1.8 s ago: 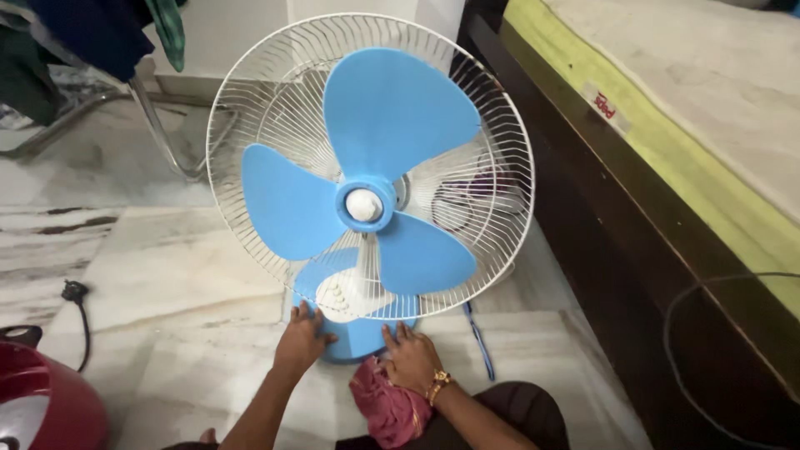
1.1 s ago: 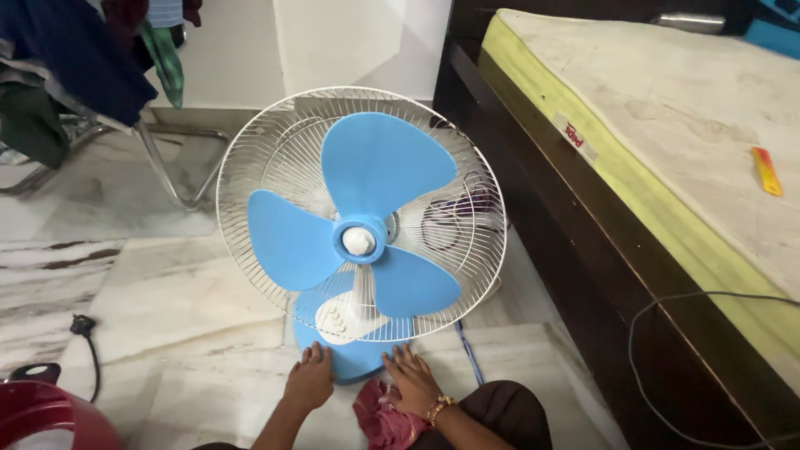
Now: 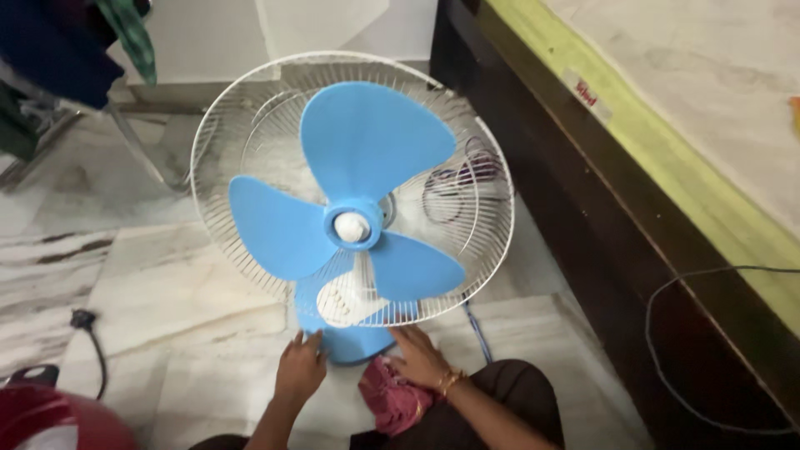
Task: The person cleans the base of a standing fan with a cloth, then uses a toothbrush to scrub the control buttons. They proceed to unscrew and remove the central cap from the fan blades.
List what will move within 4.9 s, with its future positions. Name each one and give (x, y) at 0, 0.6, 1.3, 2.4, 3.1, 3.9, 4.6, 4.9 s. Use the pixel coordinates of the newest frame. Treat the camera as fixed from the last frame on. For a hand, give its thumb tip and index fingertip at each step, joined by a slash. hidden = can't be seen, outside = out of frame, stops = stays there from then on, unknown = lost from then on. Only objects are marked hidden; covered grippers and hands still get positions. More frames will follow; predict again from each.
blue and white table fan: (354, 230) (348, 241) (345, 249) (351, 242) (361, 223) (355, 229) stops
left hand: (320, 358)/(317, 334) (341, 361)/(328, 336) (332, 258)/(294, 221) (372, 260)/(324, 219) (381, 241)/(336, 211) (368, 256)/(334, 194) (372, 251)/(334, 211) (375, 252)/(329, 216)
right hand: (384, 362)/(385, 320) (369, 355)/(372, 334) (377, 256)/(383, 219) (385, 271)/(392, 253) (406, 236)/(408, 224) (401, 249)/(402, 231) (420, 242)/(416, 215) (400, 247)/(402, 223)

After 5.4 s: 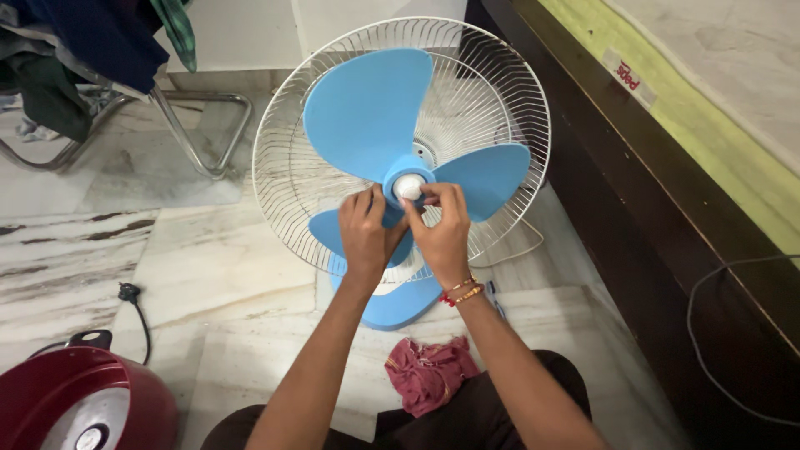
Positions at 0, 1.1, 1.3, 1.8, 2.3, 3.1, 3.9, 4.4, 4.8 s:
left hand: (409, 213)/(379, 185) (400, 216)/(395, 200) (400, 214)/(396, 202) (400, 214)/(394, 206) (396, 214)/(396, 204) (393, 213)/(393, 207) (392, 220)/(395, 207) (398, 214)/(398, 209) (396, 214)/(399, 206)
right hand: (403, 202)/(422, 187) (393, 197)/(411, 194) (397, 199)/(411, 191) (413, 210)/(427, 196) (400, 200)/(428, 196) (421, 181)/(410, 229) (424, 179)/(403, 214) (400, 197)/(429, 187) (422, 187)/(431, 205)

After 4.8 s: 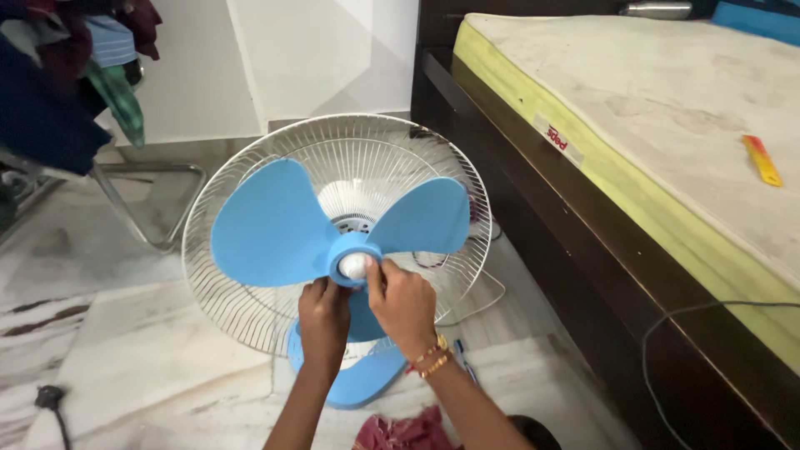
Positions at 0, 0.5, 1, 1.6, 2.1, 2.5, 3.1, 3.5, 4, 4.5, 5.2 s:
left hand: (344, 290)/(346, 283) (343, 290)/(336, 274) (336, 295)/(326, 281) (327, 306)/(330, 275) stops
right hand: (366, 263)/(378, 279) (351, 276)/(369, 269) (360, 289)/(355, 267) (358, 307)/(352, 275) (376, 303)/(381, 270) (372, 296)/(372, 273) (351, 289)/(354, 271) (339, 282)/(370, 272) (351, 290)/(366, 276) (347, 314)/(366, 284) (345, 284)/(384, 283)

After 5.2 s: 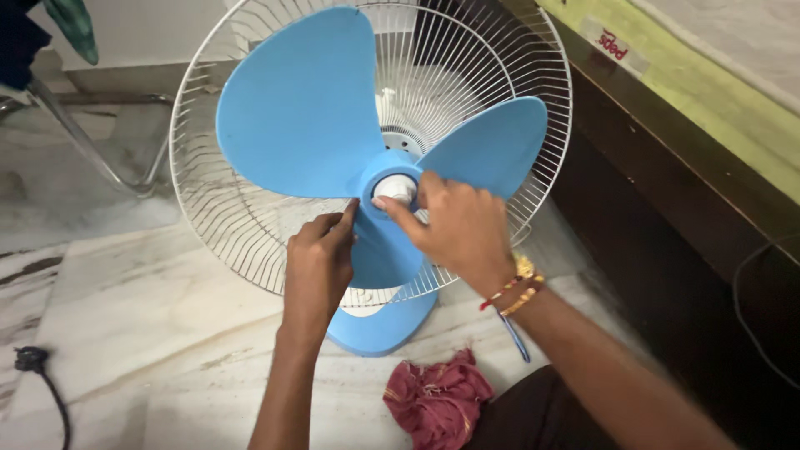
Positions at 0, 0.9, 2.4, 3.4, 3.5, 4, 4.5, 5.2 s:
left hand: (349, 235)/(358, 202) (351, 234)/(358, 202) (350, 234)/(359, 201) (357, 235)/(360, 203) (358, 235)/(359, 203) (356, 235)/(357, 204) (347, 228)/(349, 199) (350, 229)/(354, 176)
right hand: (381, 203)/(427, 202) (382, 210)/(436, 209) (384, 198)/(418, 221) (377, 208)/(417, 189) (374, 207)/(410, 194) (369, 208)/(427, 212) (376, 194)/(419, 215) (379, 213)/(396, 194)

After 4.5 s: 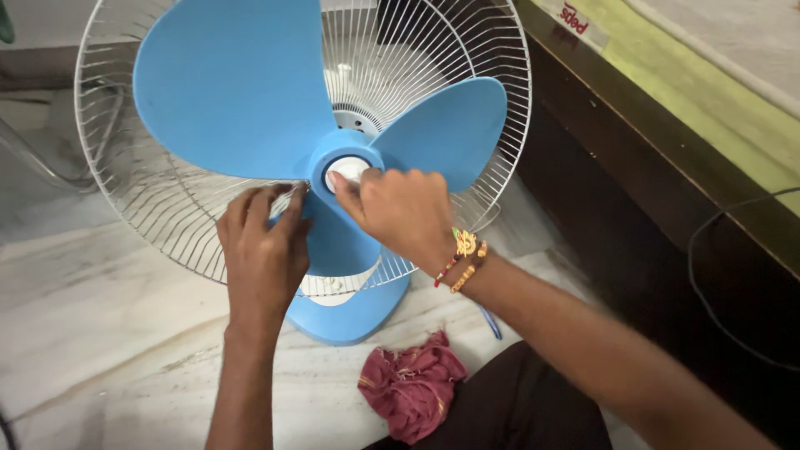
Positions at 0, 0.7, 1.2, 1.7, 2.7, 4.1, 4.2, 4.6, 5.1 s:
blue and white table fan: (339, 164) (338, 167) (328, 170) (337, 171) (337, 175) (335, 181) (334, 179) stops
white fan blade cap: (348, 175) (345, 181) (335, 183) (348, 182) (344, 188) stops
left hand: (302, 221)/(302, 190) (306, 221)/(304, 165) (266, 208)/(286, 182) (278, 213)/(264, 182) (257, 211)/(242, 176) stops
right hand: (330, 183)/(378, 203) (333, 204)/(350, 182) (340, 210)/(328, 189) (340, 222)/(329, 182) (330, 210)/(337, 188) (340, 226)/(359, 199) (339, 224)/(362, 196) (372, 212)/(338, 203) (369, 212)/(333, 196)

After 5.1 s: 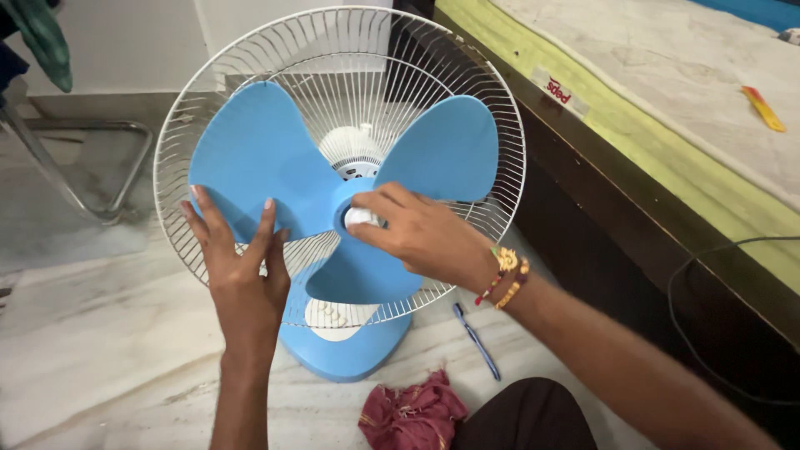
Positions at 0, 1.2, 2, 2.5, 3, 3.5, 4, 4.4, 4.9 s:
right hand: (383, 240)/(354, 224) (371, 239)/(356, 217) (366, 247)/(352, 216) (375, 237)/(358, 219) (375, 239)/(354, 227) (363, 236)/(371, 201) (356, 244)/(373, 217) (378, 244)/(354, 222) (364, 248)/(371, 215)

